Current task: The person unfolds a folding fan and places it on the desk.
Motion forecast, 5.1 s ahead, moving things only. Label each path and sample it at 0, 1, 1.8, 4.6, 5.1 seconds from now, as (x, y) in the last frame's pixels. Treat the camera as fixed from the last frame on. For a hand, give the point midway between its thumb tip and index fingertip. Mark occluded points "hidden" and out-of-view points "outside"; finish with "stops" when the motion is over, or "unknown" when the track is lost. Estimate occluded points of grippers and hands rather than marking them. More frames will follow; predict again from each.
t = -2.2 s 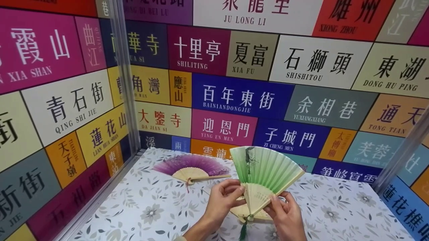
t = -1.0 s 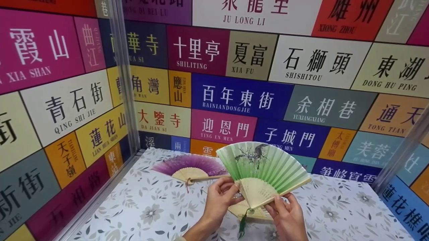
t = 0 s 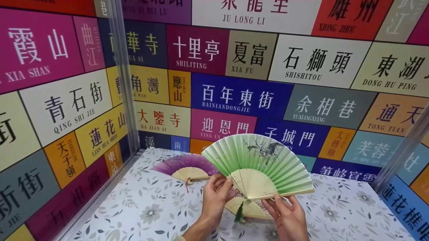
green folding fan with tassel: (257, 167) (258, 166) (255, 165) (167, 201) (165, 200)
white folding fan with red blossoms: hidden hidden hidden (308, 223) (286, 204)
left hand: (235, 173) (247, 184) (246, 184) (166, 206) (235, 200)
right hand: (280, 186) (286, 186) (286, 188) (315, 229) (290, 204)

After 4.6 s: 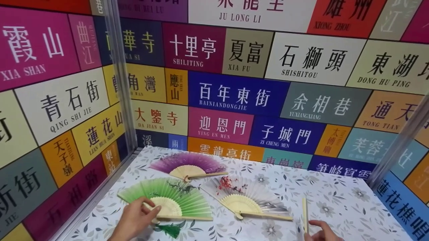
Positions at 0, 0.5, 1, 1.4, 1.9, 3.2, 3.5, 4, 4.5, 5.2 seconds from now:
white folding fan with red blossoms: (304, 218) (282, 200) (267, 186) (266, 185) (267, 185) (269, 177) (268, 176) (267, 174) (267, 172) (267, 170)
left hand: (163, 203) (232, 196) (268, 187) (267, 185) (265, 184) (256, 178) (253, 176) (250, 174) (249, 174) (247, 173)
right hand: (311, 224) (286, 200) (272, 186) (272, 186) (273, 187) (280, 187) (282, 187) (283, 186) (284, 185) (287, 184)

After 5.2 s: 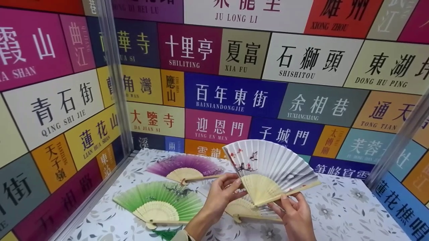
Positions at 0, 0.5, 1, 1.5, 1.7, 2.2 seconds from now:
white folding fan with red blossoms: (265, 173) (266, 171) (265, 168) (263, 165) stops
left hand: (245, 176) (243, 175) (242, 173) (239, 170) (237, 169) (244, 173)

